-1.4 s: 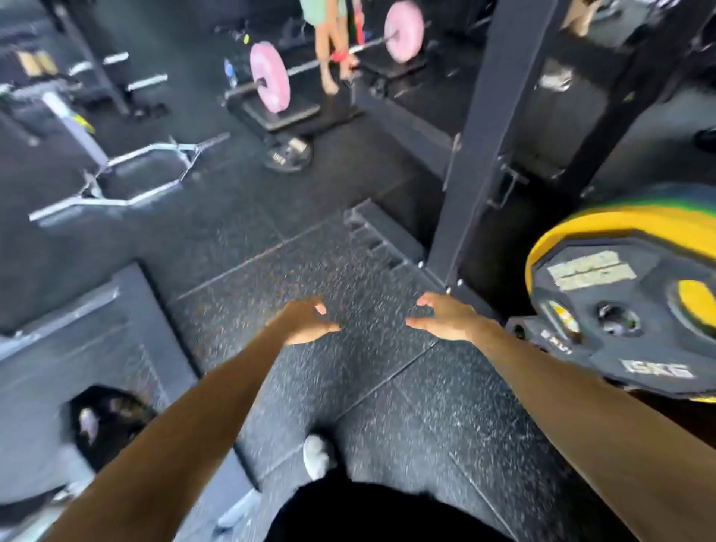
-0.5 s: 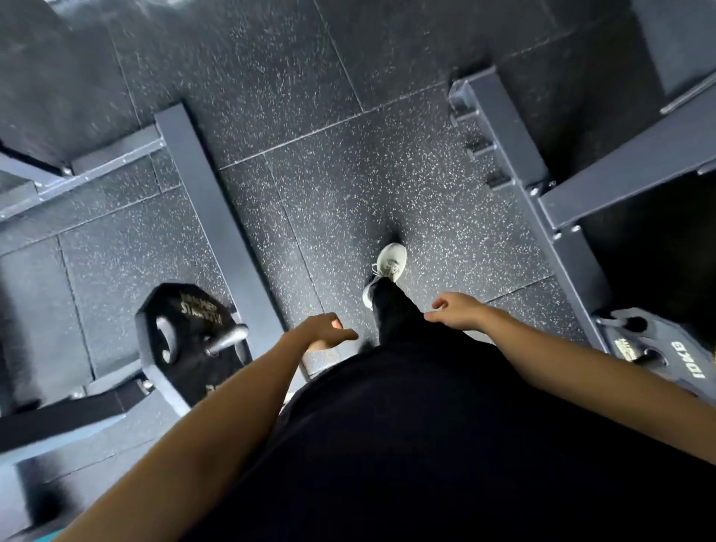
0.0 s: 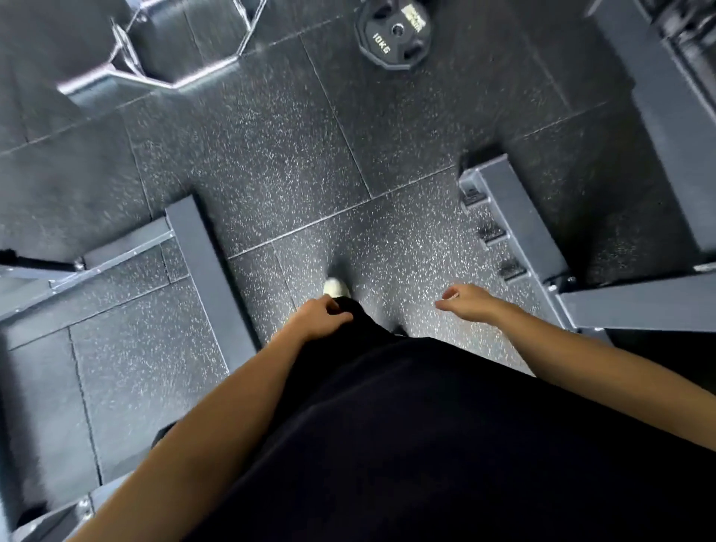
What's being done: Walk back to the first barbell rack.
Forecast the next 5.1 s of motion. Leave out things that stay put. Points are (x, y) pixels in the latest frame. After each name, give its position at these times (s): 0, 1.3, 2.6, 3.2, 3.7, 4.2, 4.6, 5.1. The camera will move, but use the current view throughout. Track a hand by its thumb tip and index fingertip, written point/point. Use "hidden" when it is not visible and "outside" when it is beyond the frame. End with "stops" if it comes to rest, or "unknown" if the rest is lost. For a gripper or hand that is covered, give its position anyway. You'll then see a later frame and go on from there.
left hand: (351, 314)/(336, 310) outside outside outside outside outside outside outside
right hand: (434, 302)/(443, 297) outside outside outside outside outside outside outside

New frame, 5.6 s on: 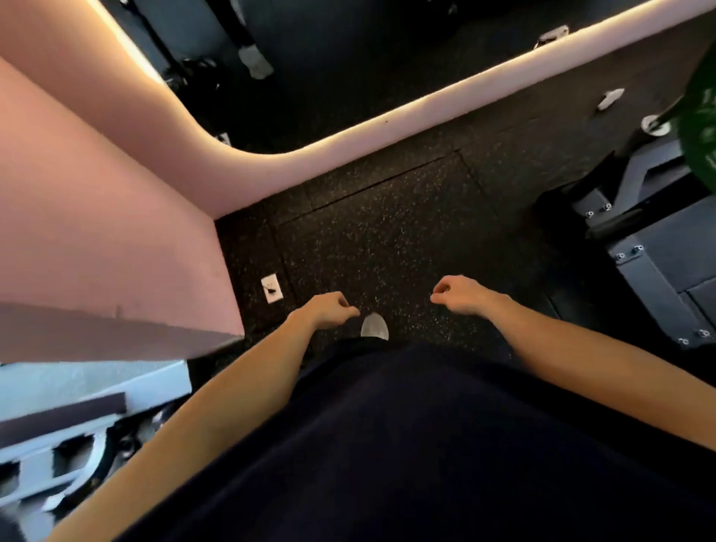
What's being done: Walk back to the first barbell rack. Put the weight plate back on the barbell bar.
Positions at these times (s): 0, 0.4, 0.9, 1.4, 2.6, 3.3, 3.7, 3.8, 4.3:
left hand: (360, 310)/(347, 308) (417, 229)/(406, 227) (483, 211)/(479, 205) (631, 107)/(633, 94) unknown
right hand: (431, 295)/(433, 292) (487, 252)/(492, 253) (539, 264)/(546, 274) (689, 198)/(709, 209) unknown

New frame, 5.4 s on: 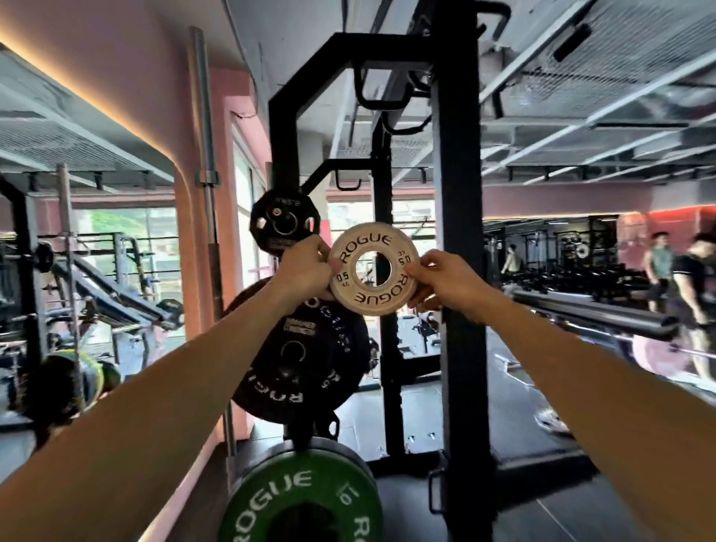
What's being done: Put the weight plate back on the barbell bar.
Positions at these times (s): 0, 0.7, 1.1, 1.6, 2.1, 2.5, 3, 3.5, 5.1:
small white Rogue weight plate: (373, 268) (705, 249) outside (690, 249) (715, 307) (692, 325) (663, 327) (596, 312) (511, 296)
left hand: (338, 263)/(331, 259) (636, 246)/(629, 242) (661, 242)/(652, 238) (637, 246)/(633, 245) (658, 304)/(656, 302) (642, 323)/(641, 320) (615, 329)/(624, 320) (561, 315)/(565, 309) (544, 324)/(522, 319)
right hand: (407, 267)/(412, 273) outside outside (708, 248)/(706, 252) (713, 305)/outside (694, 320)/(701, 324) (671, 322)/(682, 327) (609, 309)/(610, 313) (561, 315)/(556, 307)

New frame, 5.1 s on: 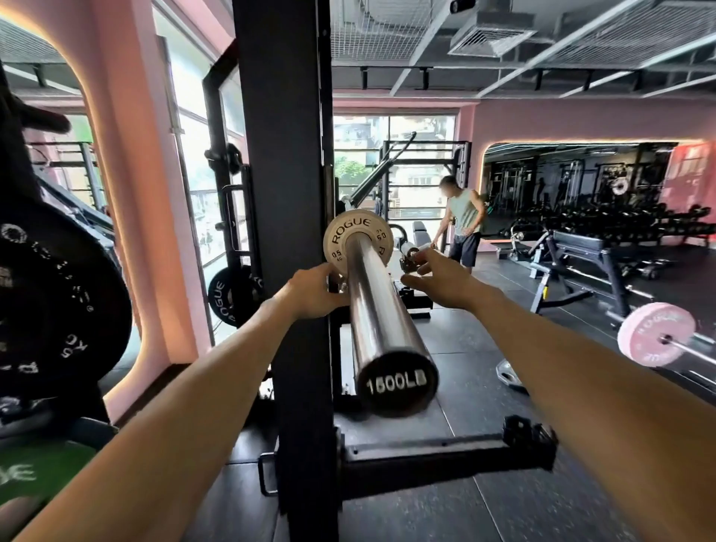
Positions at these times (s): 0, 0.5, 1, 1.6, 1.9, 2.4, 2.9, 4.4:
black barbell collar clamp: (522, 432) (522, 432) (522, 432) (525, 424) (517, 437) (518, 409) (563, 397) (405, 389)
left hand: (356, 298)/(341, 284) (475, 344)/(450, 322) (571, 372)/(543, 350) (528, 425)/(515, 411) (527, 452)/(516, 438) (529, 422)/(517, 416) (569, 398)/(555, 395) (316, 356)/(315, 374)
right hand: (402, 283)/(413, 265) (533, 346)/(544, 310) (625, 398)/(626, 369) (553, 423)/(552, 416) (545, 435)/(539, 432) (545, 408)/(541, 406) (600, 386)/(593, 388) (510, 355)/(494, 378)

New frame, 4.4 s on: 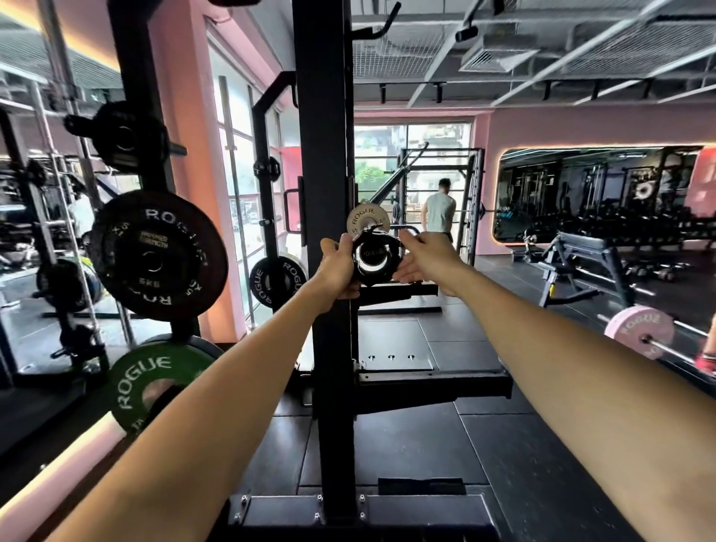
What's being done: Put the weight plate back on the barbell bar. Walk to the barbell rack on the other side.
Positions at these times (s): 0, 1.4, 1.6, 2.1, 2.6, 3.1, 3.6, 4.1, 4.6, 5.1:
black barbell collar clamp: (376, 256) (372, 227) (371, 225) (370, 220) (364, 221) (370, 218) (371, 219) (370, 229) hidden hidden
left hand: (348, 232)/(347, 247) (355, 221)/(354, 231) (356, 218)/(354, 228) (358, 220)/(368, 228) (360, 221)/(373, 228) (371, 208)/(381, 220) (371, 208)/(373, 226) (364, 308)/(355, 317) outside outside
right hand: (398, 232)/(401, 247) (383, 219)/(387, 232) (380, 217)/(384, 231) (374, 206)/(383, 219) (363, 202)/(359, 212) (377, 221)/(384, 226) (381, 222)/(382, 230) (388, 309)/(390, 313) outside outside

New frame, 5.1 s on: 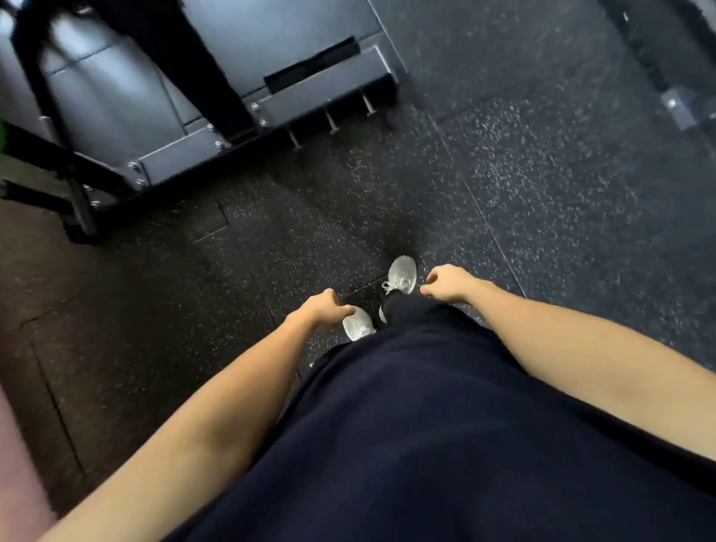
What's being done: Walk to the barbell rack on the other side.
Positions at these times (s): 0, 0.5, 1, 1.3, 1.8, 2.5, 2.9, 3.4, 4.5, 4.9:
left hand: (354, 308)/(336, 308) (420, 226)/(400, 227) (482, 85)/(464, 93) outside outside outside outside outside outside outside
right hand: (420, 290)/(429, 289) (495, 214)/(497, 221) (553, 91)/(552, 98) outside outside outside outside outside outside outside

